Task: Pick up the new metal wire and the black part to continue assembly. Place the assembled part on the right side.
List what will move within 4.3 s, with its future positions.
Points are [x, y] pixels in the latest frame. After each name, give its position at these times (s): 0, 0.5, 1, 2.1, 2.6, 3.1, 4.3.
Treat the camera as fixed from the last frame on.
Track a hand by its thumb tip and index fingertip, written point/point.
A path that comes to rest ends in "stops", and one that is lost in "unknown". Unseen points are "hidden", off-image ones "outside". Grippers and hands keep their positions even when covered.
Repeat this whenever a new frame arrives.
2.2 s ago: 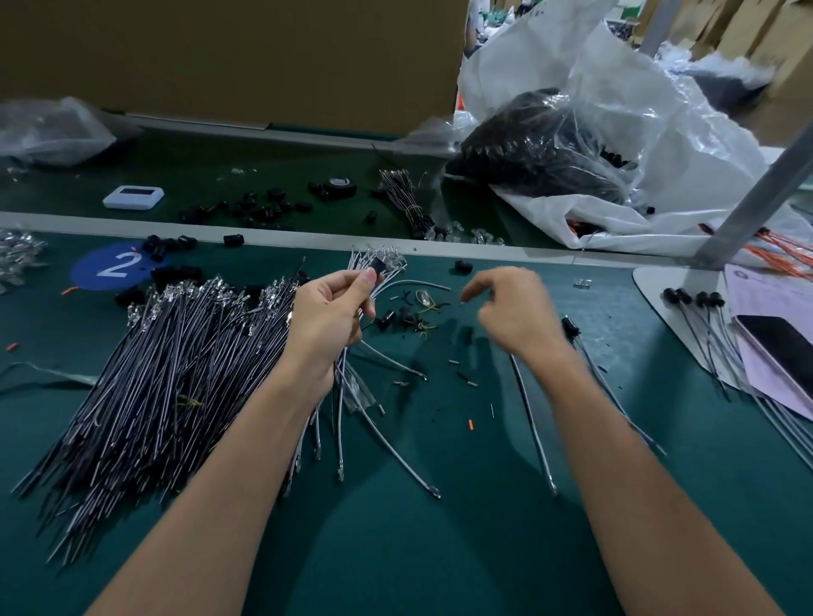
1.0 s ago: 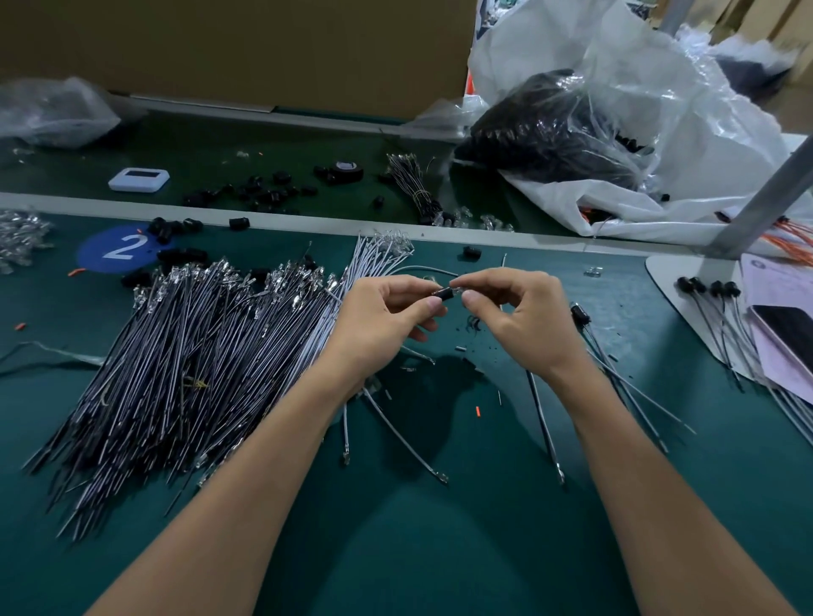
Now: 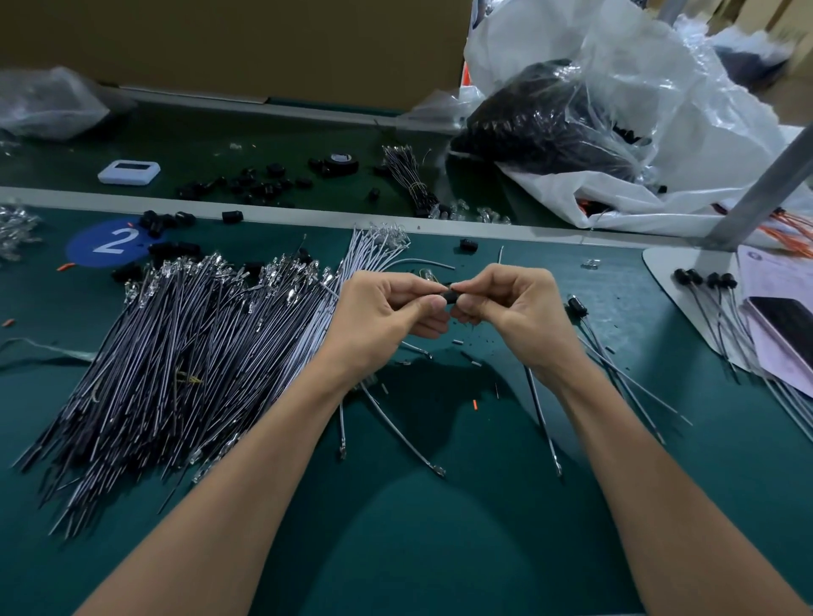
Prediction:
black socket with two wires: [450, 296] [507, 257] [604, 301] [620, 308] hidden hidden hidden
bunch of wired black sockets: [610, 363] [610, 363] [610, 363] [646, 351] [654, 355] stops
light grey wire: [410, 347] [410, 347] [410, 347] [410, 347] [372, 333] [429, 265] [454, 290]
left hand: [440, 302]/[450, 288] [439, 256]/[460, 262] [400, 233]/[429, 259] [376, 220]/[409, 247] [311, 210]/[372, 238] [339, 226]/[365, 259] [309, 327]/[303, 324]
right hand: [456, 302]/[452, 290] [516, 242]/[505, 246] [588, 283]/[589, 288] [619, 324]/[652, 338] [368, 335]/[390, 327] [451, 288]/[450, 292] [451, 297]/[447, 291]

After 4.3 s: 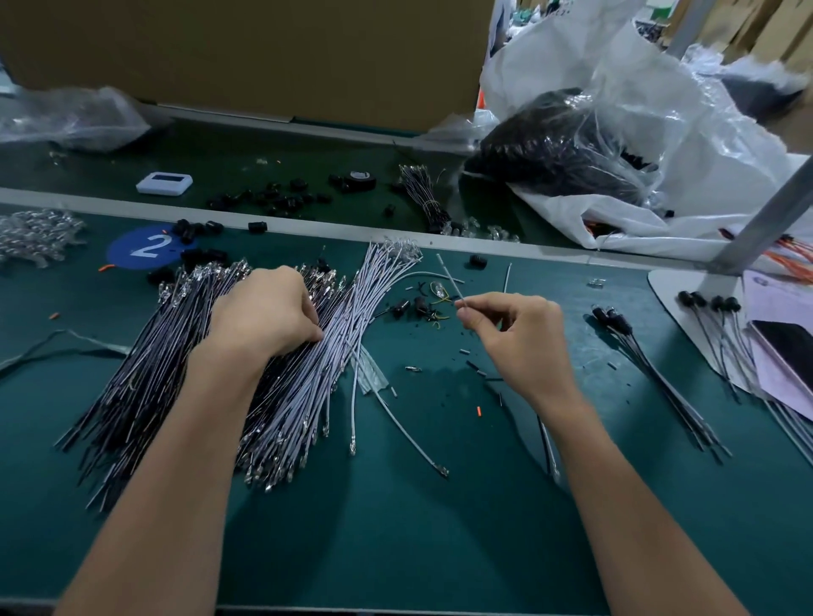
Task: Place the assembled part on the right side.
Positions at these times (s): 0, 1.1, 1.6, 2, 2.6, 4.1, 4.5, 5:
light grey wire: [462, 300] [475, 292] [498, 294] [500, 283] [512, 280] [502, 286] [497, 288] [482, 291]
black wire: hidden [314, 290] [484, 305] [508, 329] [502, 284] [487, 293] [483, 297] [477, 300]
black plastic socket: [399, 310] [399, 310] [399, 310] [399, 310] [426, 300] [432, 282] [433, 286] [464, 300]
left hand: [326, 332]/[320, 328] [314, 282]/[318, 283] [479, 329]/[494, 339] [492, 332]/[517, 332] [424, 305]/[423, 288] [427, 296]/[441, 274] [427, 299]/[441, 277] [456, 308]/[455, 292]
right hand: [460, 309]/[457, 303] [471, 302]/[463, 299] [483, 303]/[473, 302] [489, 294]/[480, 291] [504, 293]/[503, 290] [504, 295]/[501, 291] [500, 298]/[495, 294] [481, 299]/[480, 300]

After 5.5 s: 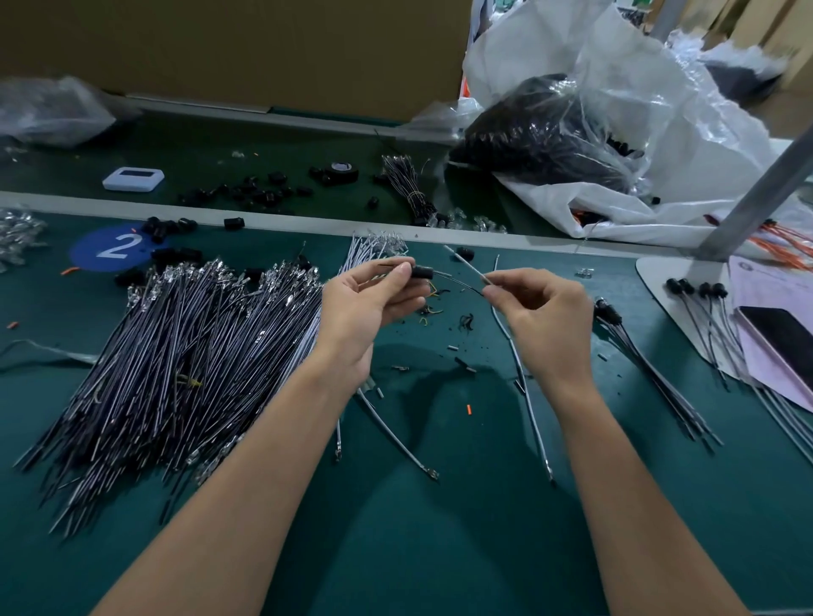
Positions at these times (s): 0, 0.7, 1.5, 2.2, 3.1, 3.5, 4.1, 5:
light grey wire: [485, 279] [477, 285] [461, 300] [461, 289] [454, 297] [460, 297] [437, 261] [466, 329]
black wire: [467, 286] [476, 274] [458, 308] [458, 301] [458, 305] [473, 323] [437, 263] [481, 322]
black plastic socket: [423, 272] [425, 271] [425, 289] [426, 280] [447, 293] [448, 292] [490, 271] [462, 298]
left hand: [407, 269]/[414, 266] [411, 265]/[416, 275] [417, 272]/[417, 275] [425, 279]/[422, 273] [445, 290]/[441, 282] [443, 285]/[450, 284] [373, 252]/[376, 250] [459, 259]/[462, 247]
right hand: [485, 288]/[483, 274] [478, 291]/[475, 281] [472, 300]/[463, 306] [474, 291]/[469, 299] [458, 298]/[456, 303] [451, 303]/[452, 289] [481, 280]/[489, 273] [444, 301]/[446, 305]

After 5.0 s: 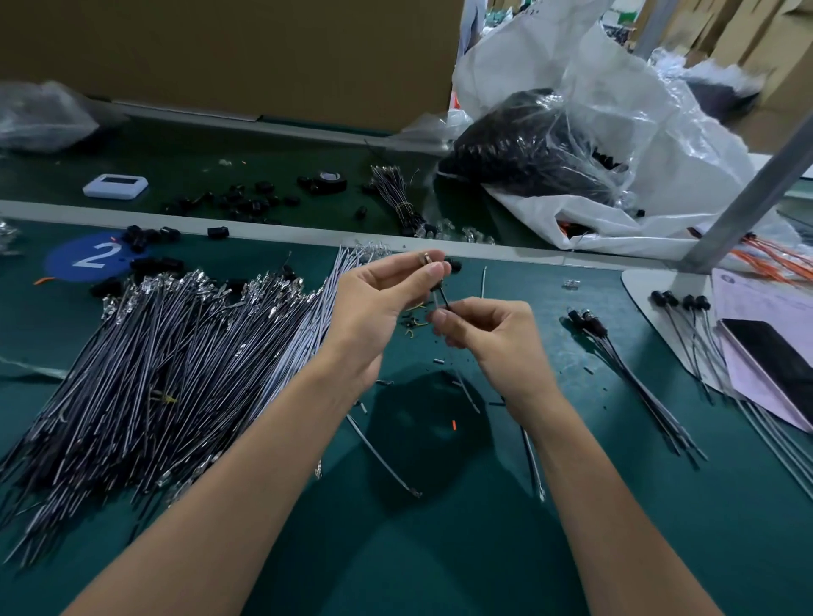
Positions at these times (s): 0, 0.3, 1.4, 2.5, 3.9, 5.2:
light grey wire: [451, 343] [443, 341] [450, 354] [456, 361] [461, 352] [312, 333]
black wire: [466, 337] [470, 356] [446, 320] [442, 326] [450, 327] hidden
black plastic socket: [447, 312] [443, 306] [436, 293] [430, 297] [442, 273] [371, 266]
left hand: [444, 273]/[446, 261] [447, 284]/[445, 267] [426, 274]/[428, 266] [424, 282]/[426, 274] [453, 294]/[454, 273] [370, 268]/[382, 272]
right hand: [429, 314]/[431, 318] [430, 312]/[425, 314] [434, 311]/[430, 310] [432, 316]/[426, 313] [437, 301]/[434, 307] [465, 285]/[442, 307]

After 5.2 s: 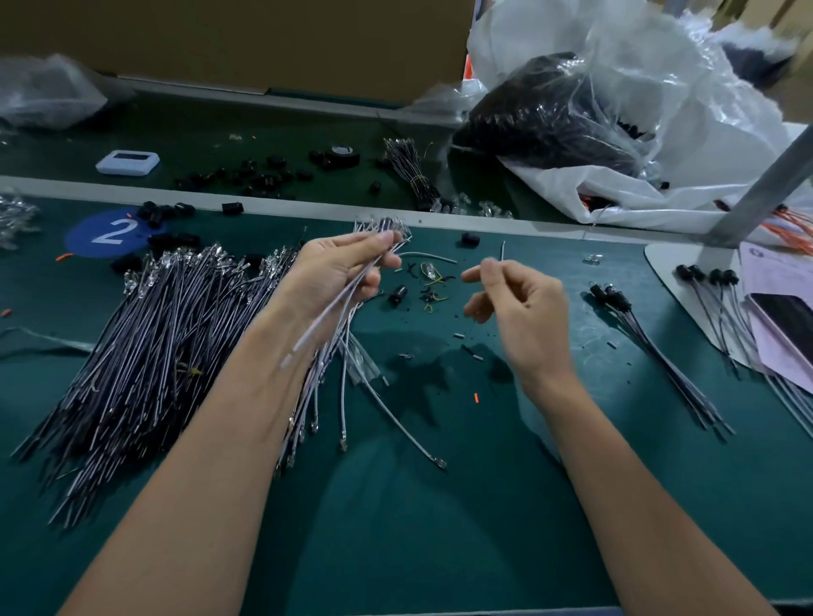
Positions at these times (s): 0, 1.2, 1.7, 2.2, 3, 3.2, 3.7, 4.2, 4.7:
light grey wire: [333, 306] [360, 274] hidden hidden hidden hidden hidden hidden hidden
black plastic socket: [391, 238] [406, 256] [442, 280] [450, 289] [454, 304] stops
small clear bulb: [429, 271] [436, 268] [458, 278] [458, 285] hidden hidden hidden hidden hidden
left hand: [391, 239]/[402, 244] [406, 263]/[409, 261] [444, 294]/[442, 286] [451, 303]/[448, 296] [454, 319]/[453, 308] [453, 319]/[455, 308] [454, 318]/[453, 307] [452, 314]/[450, 304] [453, 311]/[454, 302]
right hand: [487, 257]/[464, 280] [436, 265]/[442, 257] [457, 276]/[458, 274] [456, 279]/[455, 277] [463, 300]/[464, 300] [462, 301]/[464, 301] [466, 296]/[469, 300] [463, 298]/[462, 299] [463, 291]/[464, 294]

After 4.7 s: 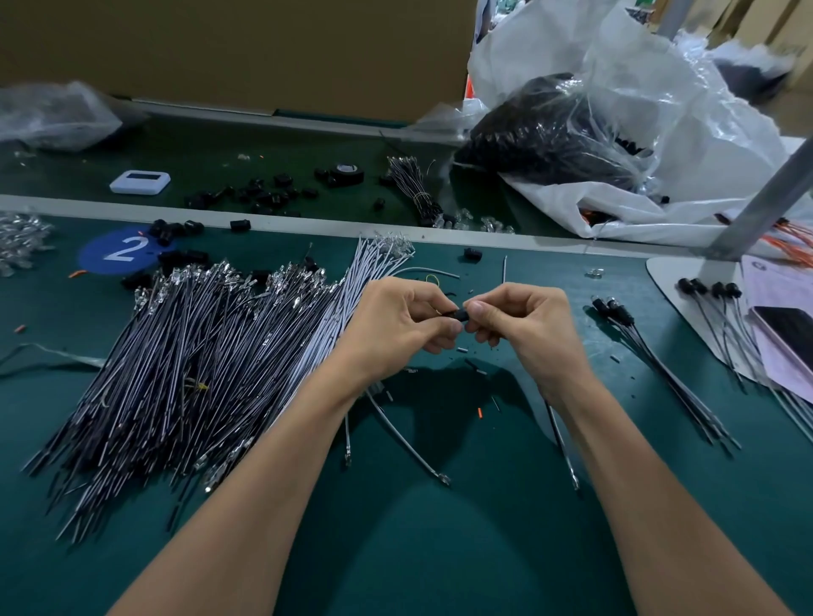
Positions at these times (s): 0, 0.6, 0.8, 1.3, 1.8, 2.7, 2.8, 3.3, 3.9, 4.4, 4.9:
light grey wire: hidden hidden hidden [384, 352] hidden hidden hidden hidden [429, 292] [687, 356] [653, 399]
black wire: hidden hidden hidden [400, 331] hidden hidden hidden hidden hidden [722, 395] [655, 393]
black plastic socket: [460, 315] [456, 299] [454, 290] [430, 268] [448, 283] [455, 300] [455, 302] [454, 315] [461, 294] [657, 293] [587, 333]
small clear bulb: hidden [475, 296] [475, 287] [497, 273] [479, 278] [470, 298] hidden hidden hidden hidden hidden
left hand: [456, 326]/[457, 317] [457, 314]/[460, 299] [460, 307]/[459, 290] [443, 283]/[440, 256] [454, 304]/[453, 281] [455, 315]/[458, 292] [456, 318]/[460, 296] [451, 329]/[458, 308] [460, 311]/[457, 288] [329, 210]/[358, 224] [315, 225]/[346, 241]
right hand: [466, 306]/[466, 309] [477, 303]/[472, 286] [482, 293]/[480, 276] [500, 280]/[504, 263] [486, 281]/[487, 263] [474, 295]/[471, 287] [471, 299]/[467, 290] [470, 313]/[462, 300] [463, 294]/[458, 286] [644, 264]/[638, 277] [360, 330]/[379, 338]

